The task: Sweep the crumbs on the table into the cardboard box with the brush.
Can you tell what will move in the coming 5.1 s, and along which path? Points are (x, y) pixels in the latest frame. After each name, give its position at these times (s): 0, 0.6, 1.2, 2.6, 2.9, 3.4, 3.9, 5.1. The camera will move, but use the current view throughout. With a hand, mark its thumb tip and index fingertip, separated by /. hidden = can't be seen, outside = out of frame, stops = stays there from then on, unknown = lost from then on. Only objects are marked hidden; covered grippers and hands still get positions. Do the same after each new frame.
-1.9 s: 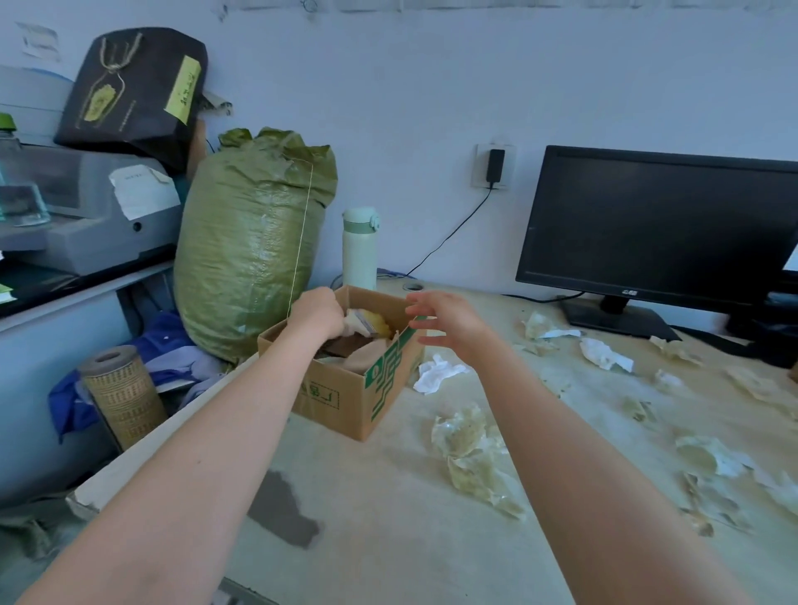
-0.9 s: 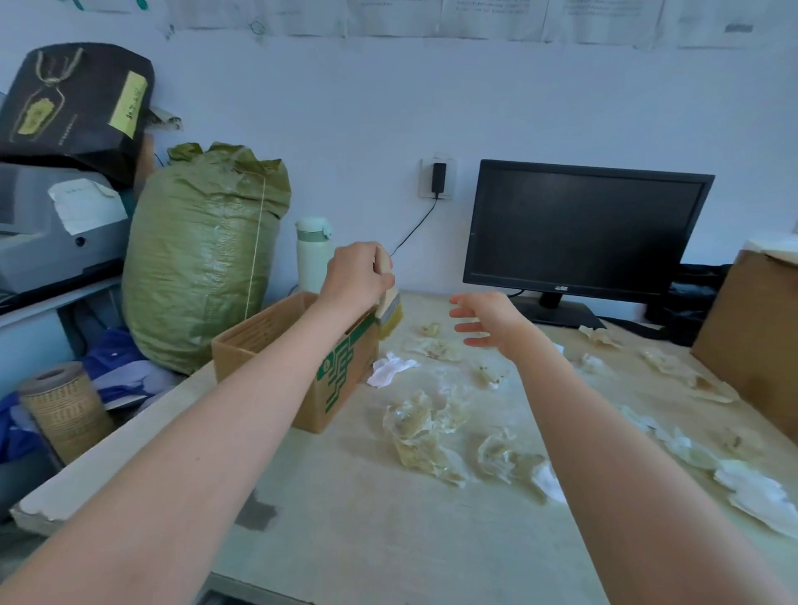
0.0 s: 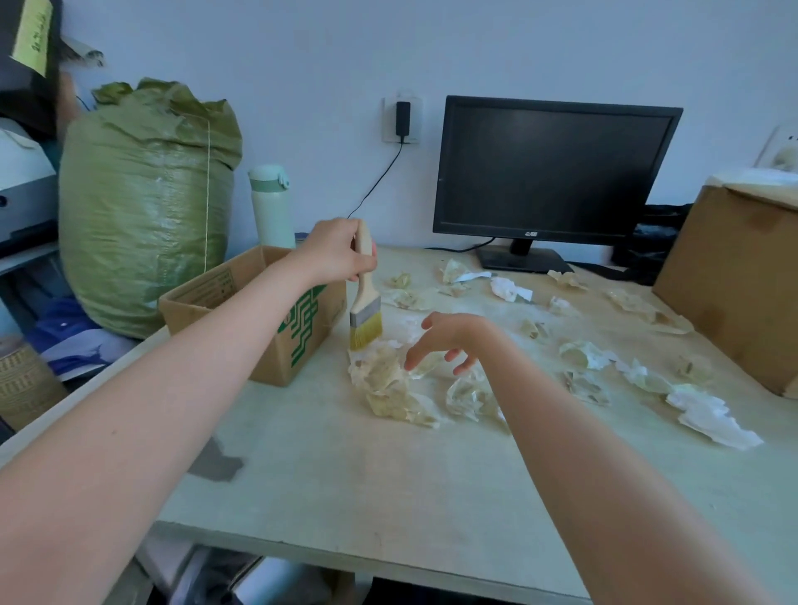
wooden paintbrush with yellow bristles: (365, 289) (345, 310) (369, 280) outside outside outside outside (576, 328)
white and yellowish tissue scraps: (379, 358) (376, 361) (403, 338) outside outside outside outside outside
left hand: (369, 259)/(375, 255) (356, 275)/(355, 281) (358, 246)/(362, 245) outside outside outside outside (568, 286)/(581, 284)
right hand: (406, 367)/(422, 329) (376, 386)/(410, 337) (394, 349)/(401, 315) outside outside outside outside (632, 405)/(609, 378)

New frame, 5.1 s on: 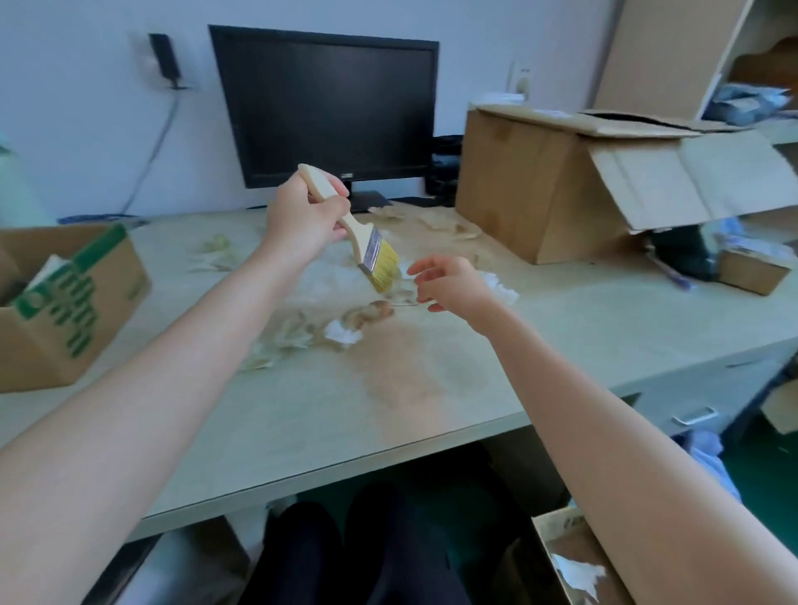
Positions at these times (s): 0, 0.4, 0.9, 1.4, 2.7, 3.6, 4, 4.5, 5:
wooden paintbrush with yellow bristles: (357, 233) (221, 251) (86, 299) (177, 300) (322, 281) (358, 261) (488, 263) (698, 341) (736, 441)
bunch of yellowish crumpled scraps: (277, 344) (277, 344) (277, 344) (265, 336) (378, 302) (419, 284) (544, 283) (769, 366) (791, 468)
left hand: (342, 197)/(346, 190) (202, 214)/(205, 205) (73, 248)/(73, 241) (153, 258)/(151, 251) (299, 240)/(300, 235) (335, 229)/(337, 223) (467, 228)/(470, 224) (681, 302)/(685, 298) (724, 406)/(740, 407)
right hand: (426, 293)/(408, 277) (309, 311)/(292, 293) (285, 349)/(276, 296) (283, 359)/(259, 313) (362, 318)/(383, 289) (416, 302)/(427, 272) (535, 310)/(558, 279) (741, 384)/(786, 360) (772, 497)/outside

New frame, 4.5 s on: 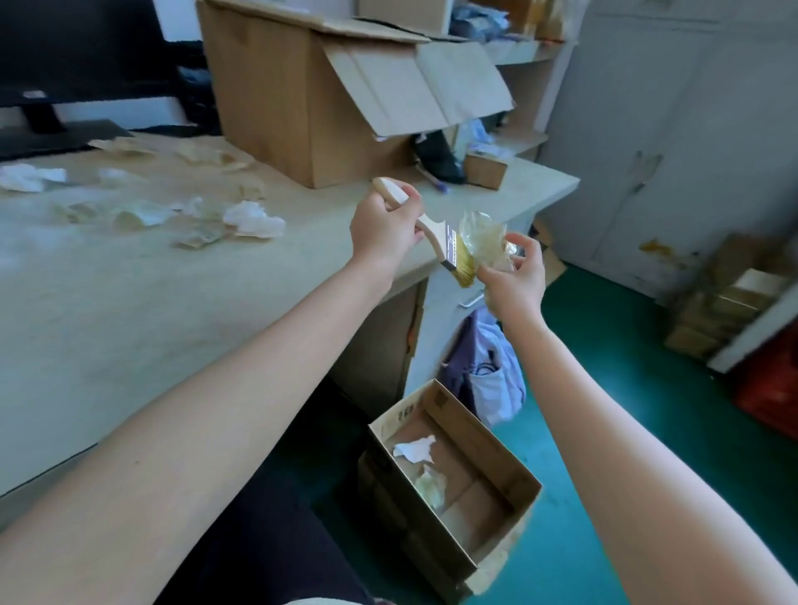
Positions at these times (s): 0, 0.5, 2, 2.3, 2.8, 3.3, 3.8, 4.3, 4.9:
wooden paintbrush with yellow bristles: (433, 232) (475, 308) (440, 380) (447, 334) (388, 194) (221, 136) (54, 127) (148, 167) (109, 150)
bunch of yellowish crumpled scraps: (485, 242) (513, 317) (437, 471) stops
crumpled white tissue wad: (253, 221) (253, 221) (253, 221) (253, 221) (253, 221) (253, 221) (253, 221) (244, 212) (232, 218)
left hand: (415, 199)/(416, 194) (466, 283)/(472, 281) (435, 355)/(435, 353) (439, 311)/(443, 309) (364, 166)/(361, 161) (186, 104)/(178, 95) (3, 92)/outside (135, 140)/(144, 142) (84, 104)/(88, 100)
right hand: (475, 262)/(500, 235) (508, 342)/(527, 316) (482, 402)/(485, 393) (491, 360)/(489, 349) (486, 246)/(484, 235) (357, 193)/(352, 177) (260, 195)/(252, 179) (248, 225)/(247, 196) (232, 240)/(237, 194)

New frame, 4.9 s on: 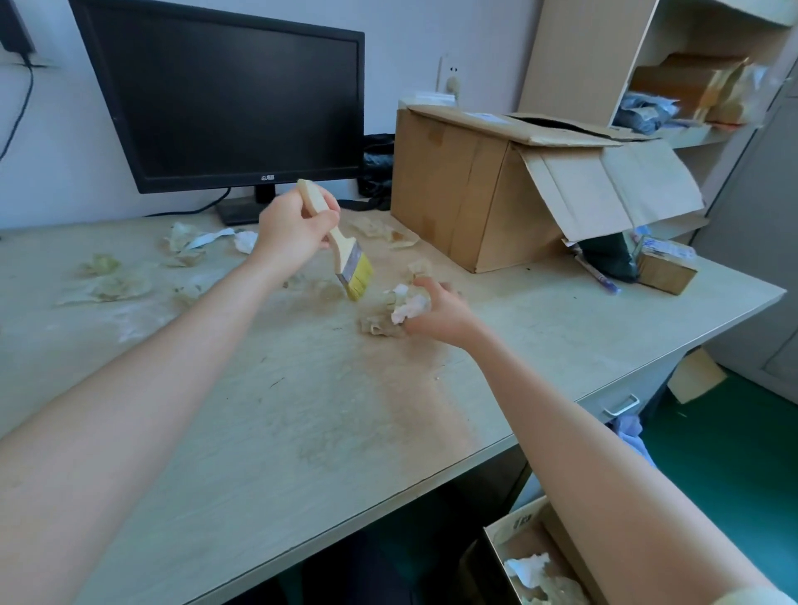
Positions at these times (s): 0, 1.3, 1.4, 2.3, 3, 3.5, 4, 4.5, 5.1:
wooden paintbrush with yellow bristles: (340, 246) (364, 244) (347, 246) (369, 266) (419, 247) (563, 281) (710, 370) (639, 506) (584, 530)
crumpled white tissue wad: (409, 303) (419, 292) (418, 295) (412, 297) (458, 283) (589, 320) (729, 413) (634, 529) outside
left hand: (331, 209)/(339, 209) (345, 203)/(349, 199) (330, 203)/(336, 200) (352, 230)/(357, 224) (403, 210)/(409, 204) (548, 246)/(556, 241) (699, 327)/(705, 326) (627, 470)/(641, 473) (576, 501)/(580, 499)
right hand: (406, 323)/(413, 278) (415, 308)/(415, 280) (415, 314)/(416, 285) (402, 313)/(404, 283) (443, 296)/(449, 266) (570, 330)/(583, 303) (712, 428)/(727, 397) (643, 553)/(645, 521) (616, 598)/(621, 571)

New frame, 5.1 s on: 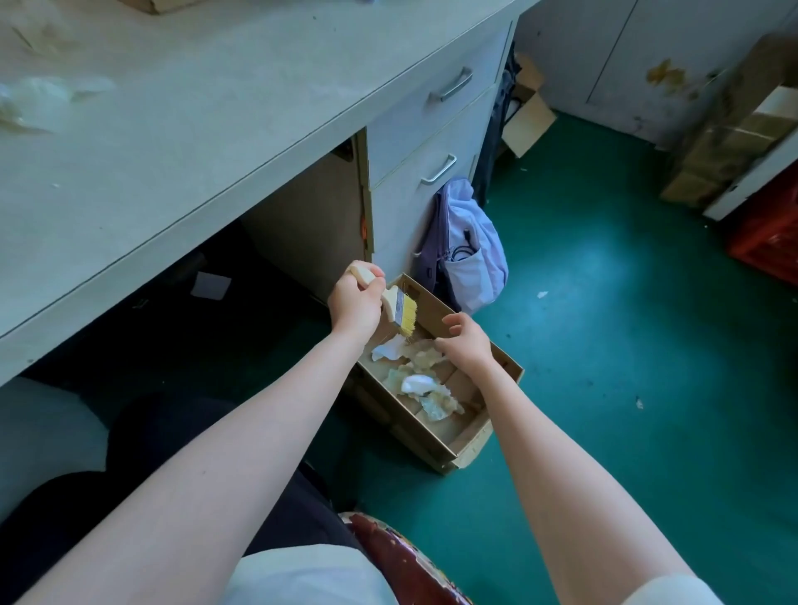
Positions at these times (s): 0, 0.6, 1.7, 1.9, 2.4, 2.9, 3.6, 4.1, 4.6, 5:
wooden paintbrush with yellow bristles: (389, 301) (408, 198) outside outside outside outside outside outside outside outside
clump of stained translucent scraps: (40, 102) (40, 102) (40, 102) (40, 102) (40, 102) (40, 102) outside (7, 28) outside (357, 34)
left hand: (377, 277)/(380, 274) (399, 161)/(403, 156) outside outside outside outside outside outside outside outside
right hand: (436, 341)/(443, 318) (451, 237)/(451, 215) (86, 67)/(75, 21) (57, 70)/(48, 20) (58, 108)/(61, 44) (48, 108)/(46, 30) (20, 110)/(5, 27) (24, 78)/(16, 21) (155, 68)/(139, 9) (353, 88)/(362, 43)

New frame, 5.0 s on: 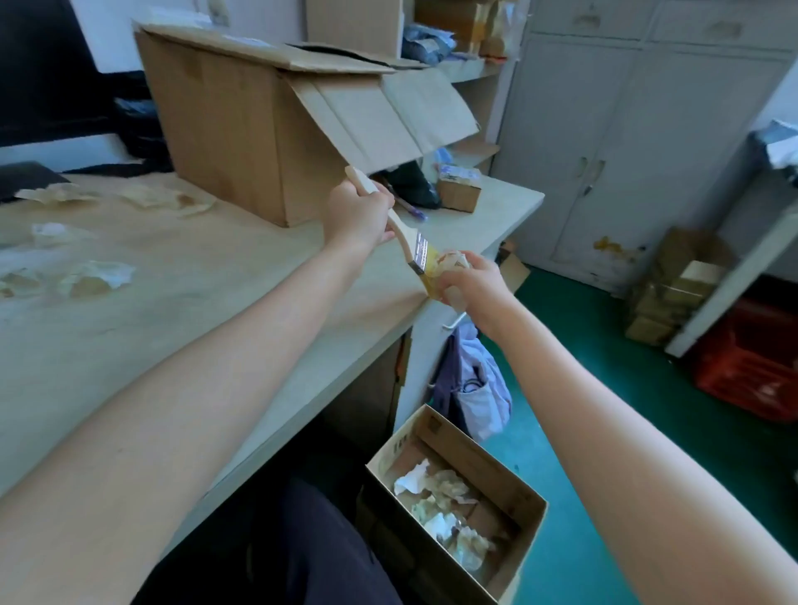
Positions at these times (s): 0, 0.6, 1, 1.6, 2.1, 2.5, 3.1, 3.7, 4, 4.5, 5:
wooden paintbrush with yellow bristles: (405, 236) (504, 339) (474, 403) (451, 429) (477, 363) (455, 265) (171, 185) outside outside (2, 234) (44, 223)
clump of stained translucent scraps: (451, 268) (535, 373) (502, 437) (482, 499) (476, 523) (476, 523) (476, 523) hidden hidden hidden hidden
curled pale green scrap: (96, 277) (96, 277) (96, 277) (96, 277) (96, 277) (96, 277) (96, 277) (96, 277) (96, 277) (93, 274) (148, 252)
left hand: (382, 196)/(386, 191) (495, 306)/(503, 308) (466, 375)/(470, 375) (445, 399)/(437, 398) (466, 332)/(470, 333) (440, 224)/(445, 224) (131, 132)/(131, 129) outside outside outside outside
right hand: (436, 288)/(437, 259) (518, 385)/(512, 358) (486, 442)/(484, 423) (484, 472)/(487, 455) (504, 398)/(498, 381) (517, 314)/(505, 299) (318, 244)/(300, 233) (137, 246)/(123, 240) (114, 262)/(104, 247) (102, 277)/(107, 252) (142, 274)/(147, 233)

